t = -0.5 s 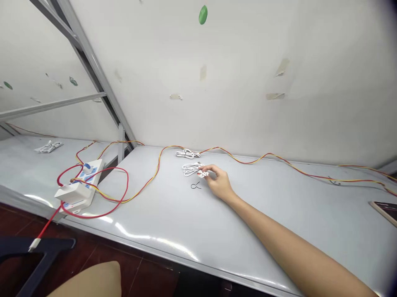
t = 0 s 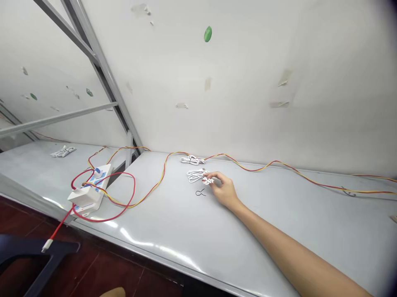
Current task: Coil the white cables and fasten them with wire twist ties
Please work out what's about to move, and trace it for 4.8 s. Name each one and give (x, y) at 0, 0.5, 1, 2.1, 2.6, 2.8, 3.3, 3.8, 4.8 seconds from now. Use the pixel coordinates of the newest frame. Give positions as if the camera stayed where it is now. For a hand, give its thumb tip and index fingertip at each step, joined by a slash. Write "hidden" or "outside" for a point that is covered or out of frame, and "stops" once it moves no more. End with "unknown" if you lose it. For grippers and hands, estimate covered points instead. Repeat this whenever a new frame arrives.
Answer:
coiled white cable: (208, 180) (210, 178) (212, 173) (215, 171) (213, 175) (210, 177) stops
right hand: (210, 181)/(208, 180) (209, 179)/(208, 178) (208, 178)/(211, 173) (209, 178)/(211, 172) (209, 180)/(211, 171) (208, 182)/(210, 172) (207, 181)/(211, 174) stops

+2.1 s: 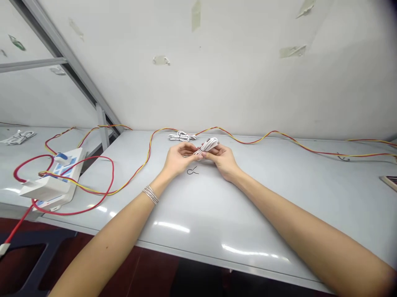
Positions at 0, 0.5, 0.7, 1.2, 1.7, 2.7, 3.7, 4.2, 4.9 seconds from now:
coiled white cable: (208, 146) (204, 151) (201, 154) (201, 152) (197, 154) (198, 156) (194, 158) (194, 159) (198, 155)
right hand: (201, 154)/(203, 147) (201, 157)/(203, 147) (200, 159)/(202, 147) (199, 158)/(203, 150) (199, 154)/(201, 153) (202, 150)/(204, 152) (198, 155)/(199, 152) (198, 156)/(197, 154) (199, 154)/(202, 156)

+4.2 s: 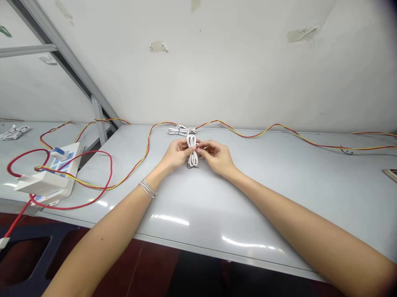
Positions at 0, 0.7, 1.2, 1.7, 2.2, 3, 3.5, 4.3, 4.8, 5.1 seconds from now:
coiled white cable: (192, 151) (196, 148) (200, 142) (195, 155) (209, 139) (222, 138) stops
coiled white cable: hidden hidden hidden (187, 144) (187, 144) (187, 144) (194, 144) (188, 145) (180, 135) (182, 132)
black wire twist tie: (189, 167) (189, 167) (189, 167) (189, 167) (189, 167) (193, 161) (193, 159) (198, 144) (201, 141) (202, 142)
left hand: (202, 147)/(200, 144) (202, 148)/(202, 143) (203, 149)/(205, 146) (191, 146)/(198, 146) (190, 147)/(188, 139) (192, 159)/(192, 159) (191, 152)/(190, 139) (181, 152)/(185, 141) (176, 133)/(181, 143) (175, 123)/(182, 143)
right hand: (197, 150)/(197, 148) (198, 147)/(201, 150) (203, 142)/(204, 146) (196, 151)/(199, 155) (211, 136)/(215, 140) (192, 160)/(197, 159) (197, 162)/(197, 163) (201, 146)/(202, 142) stops

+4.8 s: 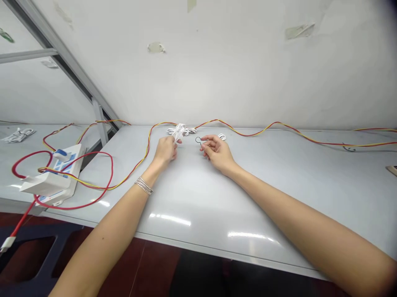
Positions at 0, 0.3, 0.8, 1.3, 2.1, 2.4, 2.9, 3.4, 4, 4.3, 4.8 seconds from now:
coiled white cable: (178, 134) (180, 132) (177, 131) (179, 132) (181, 131) (179, 129) (182, 134) (193, 145) (193, 144) (191, 145) (188, 148)
left hand: (176, 133)/(180, 142) (174, 123)/(181, 142) (180, 135)/(182, 140) (193, 141)/(184, 143) (195, 140)/(190, 141) (192, 136)/(188, 138) (186, 141)/(184, 145) (201, 154)/(195, 158) (202, 148)/(193, 156) (201, 151)/(188, 158) (199, 150)/(199, 156)
right hand: (201, 146)/(202, 141) (201, 146)/(201, 139) (199, 147)/(201, 140) (199, 147)/(200, 141) (197, 148)/(198, 151) (198, 146)/(200, 149) (201, 142)/(203, 145) (201, 143)/(201, 144) (202, 143)/(201, 143) (201, 142)/(201, 143) (198, 147)/(199, 148)

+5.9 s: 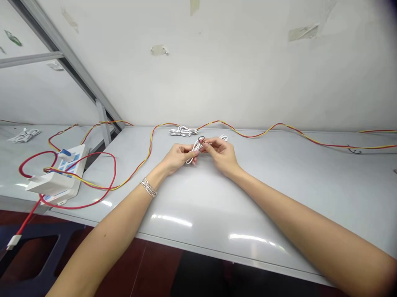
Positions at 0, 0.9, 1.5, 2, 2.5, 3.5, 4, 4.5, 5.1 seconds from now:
black wire twist tie: (202, 139) (196, 144) (195, 145) (196, 145) (198, 146) (197, 148) (197, 148) (196, 146) hidden
left hand: (203, 152)/(198, 158) (200, 148)/(199, 153) (197, 151)/(195, 133) (197, 151)/(198, 140) (197, 153)/(197, 144) (195, 149)/(195, 146) (195, 149)/(195, 148) (196, 148)/(194, 147) (200, 152)/(195, 153)
right hand: (203, 144)/(203, 145) (199, 148)/(199, 149) (198, 148)/(197, 150) (199, 147)/(199, 150) (200, 149)/(201, 153) (199, 151)/(200, 154) (199, 152)/(200, 154) (199, 148)/(200, 151) (202, 152)/(193, 148)

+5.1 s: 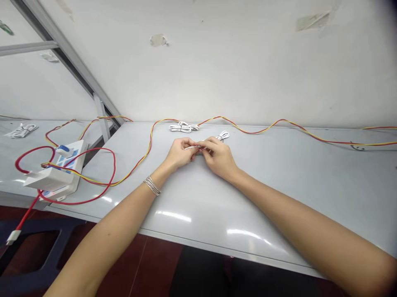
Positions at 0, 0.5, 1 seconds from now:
coiled white cable: (194, 147) (196, 151) (200, 142)
left hand: (201, 148)/(197, 149) (198, 148)/(196, 149) (204, 147)/(200, 137)
right hand: (204, 149)/(194, 144) (203, 150)/(198, 152) (207, 144)/(206, 146)

